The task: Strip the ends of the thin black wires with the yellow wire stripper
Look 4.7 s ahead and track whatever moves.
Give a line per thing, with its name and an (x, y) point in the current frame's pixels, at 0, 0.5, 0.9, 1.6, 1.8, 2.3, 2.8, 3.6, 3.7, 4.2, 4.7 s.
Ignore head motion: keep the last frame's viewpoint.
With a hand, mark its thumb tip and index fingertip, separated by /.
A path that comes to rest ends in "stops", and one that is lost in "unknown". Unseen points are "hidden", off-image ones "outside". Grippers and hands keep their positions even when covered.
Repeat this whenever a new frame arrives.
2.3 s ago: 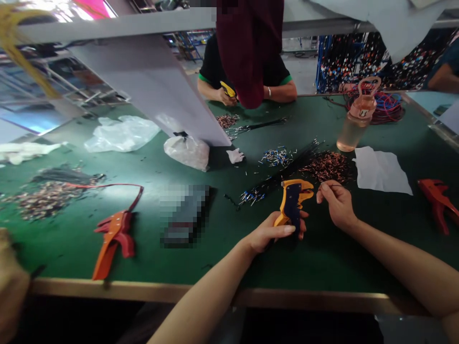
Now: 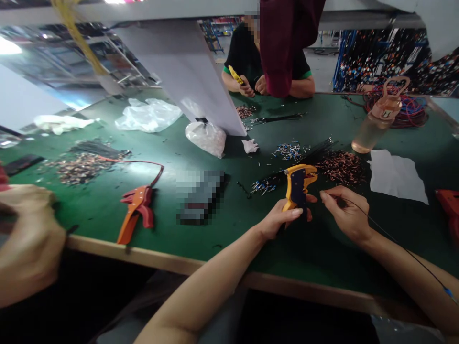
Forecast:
yellow and navy wire stripper: (298, 186) (297, 188) (298, 191) (299, 190) (303, 195) (303, 197) (303, 200) (287, 182) (286, 180) (298, 194) (295, 189)
thin black wire with blue tip: (387, 234) (373, 235) (368, 233) (345, 186) (341, 189) (339, 192) (340, 193) (324, 211) (322, 225) (338, 241) (329, 239)
left hand: (301, 212)/(314, 202) (307, 213)/(311, 209) (311, 216)/(302, 217) (301, 221)/(314, 210) (304, 227)/(316, 215) (308, 227)/(313, 220) (315, 225)/(305, 227) (299, 208)/(311, 197) (296, 204)/(308, 196) (302, 223)/(312, 217) (302, 218)/(308, 212)
right hand: (322, 193)/(320, 199) (318, 198)/(314, 206) (317, 200)/(314, 209) (335, 179)/(333, 187) (332, 182)/(329, 190) (329, 183)/(326, 192) (328, 183)/(326, 192) (313, 193)/(309, 212) (308, 200)/(308, 232) (307, 202)/(310, 207) (310, 198)/(313, 203)

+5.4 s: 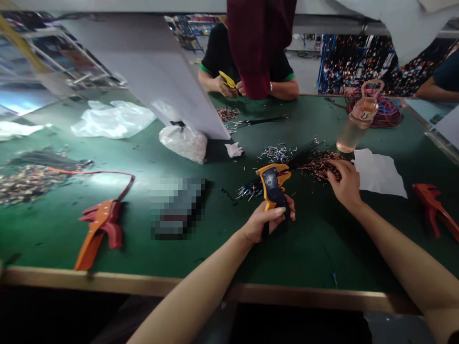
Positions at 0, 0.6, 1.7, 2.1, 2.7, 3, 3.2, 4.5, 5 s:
yellow and navy wire stripper: (273, 186) (270, 184) (281, 192) (280, 193) (281, 195) (281, 193) (280, 191) (275, 188) (246, 177)
thin black wire with blue tip: (316, 234) (338, 219) (355, 214) (353, 215) (356, 215) (352, 213) (351, 212) (336, 214) (269, 233)
left hand: (284, 210)/(292, 202) (280, 211)/(290, 202) (291, 223)/(300, 208) (294, 220)/(294, 212) (297, 217)/(285, 224) (296, 220)/(295, 212) (294, 220)/(295, 209) (288, 215)/(295, 199) (262, 200)/(272, 188)
right hand: (328, 171)/(325, 164) (298, 208)/(293, 206) (303, 198)/(304, 207) (302, 200)/(302, 211) (302, 201)/(303, 213) (303, 199)/(304, 209) (303, 199)/(304, 209) (300, 199)/(299, 206) (287, 210)/(283, 197)

